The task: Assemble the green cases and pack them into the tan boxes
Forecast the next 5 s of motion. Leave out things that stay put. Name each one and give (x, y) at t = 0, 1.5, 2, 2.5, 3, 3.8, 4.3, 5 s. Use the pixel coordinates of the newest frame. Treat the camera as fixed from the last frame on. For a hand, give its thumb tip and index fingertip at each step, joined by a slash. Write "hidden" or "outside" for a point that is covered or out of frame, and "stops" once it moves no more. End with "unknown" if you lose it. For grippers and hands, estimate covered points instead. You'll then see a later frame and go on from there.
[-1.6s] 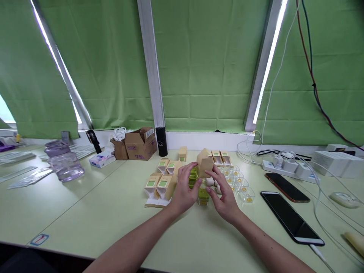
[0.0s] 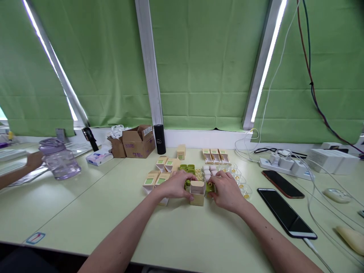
assembled green and clear case: (209, 188) (210, 188) (213, 175) (200, 179) (202, 178) (197, 188) (196, 189) (196, 192)
left hand: (193, 201)/(196, 182) (191, 185)/(195, 175) (189, 188)/(195, 175) stops
right hand: (212, 194)/(210, 186) (213, 194)/(210, 186) (214, 178)/(214, 172) (204, 185)/(202, 174) (206, 184)/(203, 174) (203, 194)/(200, 187) (202, 190)/(199, 191) (201, 189)/(199, 193)

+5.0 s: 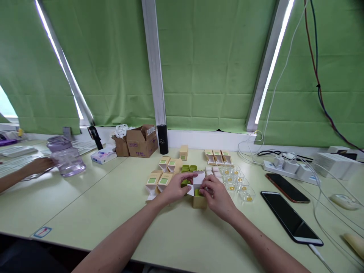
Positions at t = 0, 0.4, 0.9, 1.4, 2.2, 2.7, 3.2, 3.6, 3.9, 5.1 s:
left hand: (191, 189)/(198, 175) (192, 188)/(198, 175) (192, 185)/(198, 176) (196, 187)/(197, 177) (197, 188)/(195, 179) (196, 188)/(196, 179) (197, 188)/(195, 179) (197, 189)/(193, 176) (197, 188)/(196, 180) (197, 188)/(197, 186)
right hand: (203, 190)/(201, 193) (205, 186)/(201, 188) (214, 180)/(211, 176) (211, 182)/(211, 175) (209, 185)/(209, 176) (205, 186)/(207, 177) (203, 187)/(206, 178) (203, 187)/(205, 178) (203, 187)/(205, 178) (205, 190)/(205, 191)

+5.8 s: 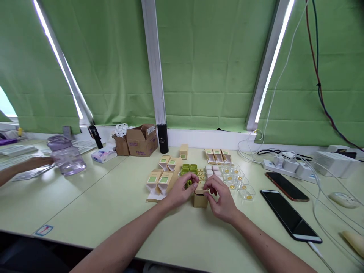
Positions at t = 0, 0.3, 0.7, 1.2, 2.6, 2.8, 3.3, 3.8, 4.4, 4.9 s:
small tan cardboard box: (200, 198) (200, 197) (200, 196) (200, 196) (202, 193) (204, 194) (205, 193) (203, 179) (196, 153) hidden
left hand: (200, 183)/(199, 184) (200, 186)/(199, 184) (199, 188)/(199, 185) (199, 190)/(199, 185) (196, 184)/(198, 183) (192, 181)/(195, 180) (203, 197)/(209, 181) (199, 181)/(211, 172) (195, 153)/(199, 148) (197, 161)/(199, 154)
right hand: (206, 193)/(205, 192) (208, 195)/(206, 197) (208, 196)/(206, 198) (207, 196)/(206, 200) (215, 192)/(207, 182) (219, 188)/(210, 177) (220, 189)/(212, 179) (215, 184)/(212, 178) (210, 188)/(206, 184) (207, 190)/(204, 185)

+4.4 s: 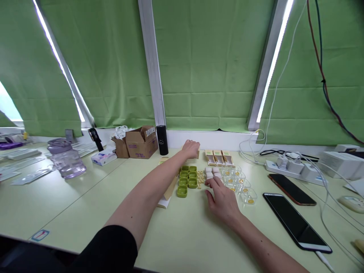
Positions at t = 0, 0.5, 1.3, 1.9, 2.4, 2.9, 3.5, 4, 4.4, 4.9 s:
small tan cardboard box: (196, 155) hidden hidden hidden (190, 151) stops
green square case shell: (182, 193) (182, 193) (182, 193) (182, 193) (182, 193) (182, 193) (184, 192) (186, 194) (196, 191) (199, 184)
left hand: (194, 155)/(199, 149) (197, 163)/(199, 155) (202, 163)/(199, 153) (201, 159)/(198, 154) (203, 156)/(200, 151) (186, 153)/(189, 152) (179, 193)/(179, 194) (181, 194)/(180, 200) (190, 194)/(189, 199) (193, 187)/(199, 179)
right hand: (209, 191)/(206, 187) (207, 193)/(203, 188) (205, 195)/(201, 190) (203, 198)/(199, 192) (203, 199)/(199, 194) (202, 202)/(197, 194) (201, 206)/(200, 203) (202, 204)/(199, 200) (202, 200)/(198, 187) (203, 190)/(204, 178)

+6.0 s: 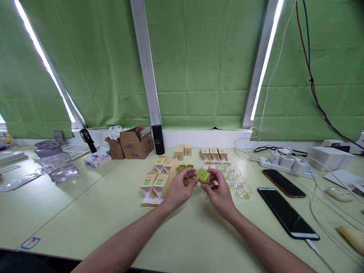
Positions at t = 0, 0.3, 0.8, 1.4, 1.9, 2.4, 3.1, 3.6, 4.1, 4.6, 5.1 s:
green square case shell: (203, 176) (200, 179) (196, 176) (194, 175) (193, 174) (192, 173) (197, 178) (197, 179) (198, 180) (200, 183) (199, 184)
small cream plastic ring: hidden hidden hidden hidden hidden (199, 182) (206, 178) (204, 177) (203, 180) (202, 183) hidden
left hand: (198, 178)/(197, 173) (197, 186)/(203, 170) (194, 183)/(197, 170) (198, 184)/(191, 169) (198, 181)/(190, 168) (197, 180)/(190, 168) (200, 187)/(195, 173) (201, 187)/(196, 173) (201, 189)/(198, 174) (202, 192)/(200, 176) (203, 192)/(202, 177)
right hand: (203, 184)/(206, 173) (203, 186)/(204, 176) (204, 186)/(201, 177) (205, 197)/(196, 192) (203, 190)/(198, 191) (204, 182)/(199, 181) (209, 173)/(209, 180) (204, 180)/(206, 177) (206, 182)/(202, 179) (206, 183)/(201, 183) (205, 183)/(201, 185)

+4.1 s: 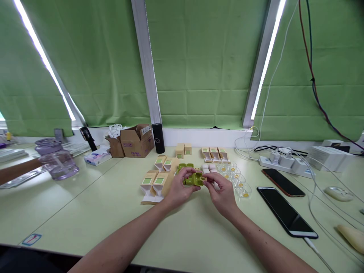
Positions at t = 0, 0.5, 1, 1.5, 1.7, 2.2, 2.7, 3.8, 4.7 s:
left hand: (201, 188)/(197, 173) (202, 190)/(200, 175) (203, 191)/(201, 176) (203, 192)/(202, 177) (203, 192)/(202, 177) (198, 186)/(200, 173) (201, 186)/(199, 169) (199, 178)/(196, 182) (199, 177)/(195, 181)
right hand: (206, 181)/(202, 178) (205, 182)/(200, 181) (205, 182)/(201, 183) (204, 182)/(201, 185) (204, 183)/(200, 186) (206, 186)/(200, 177) (206, 185)/(201, 170) stops

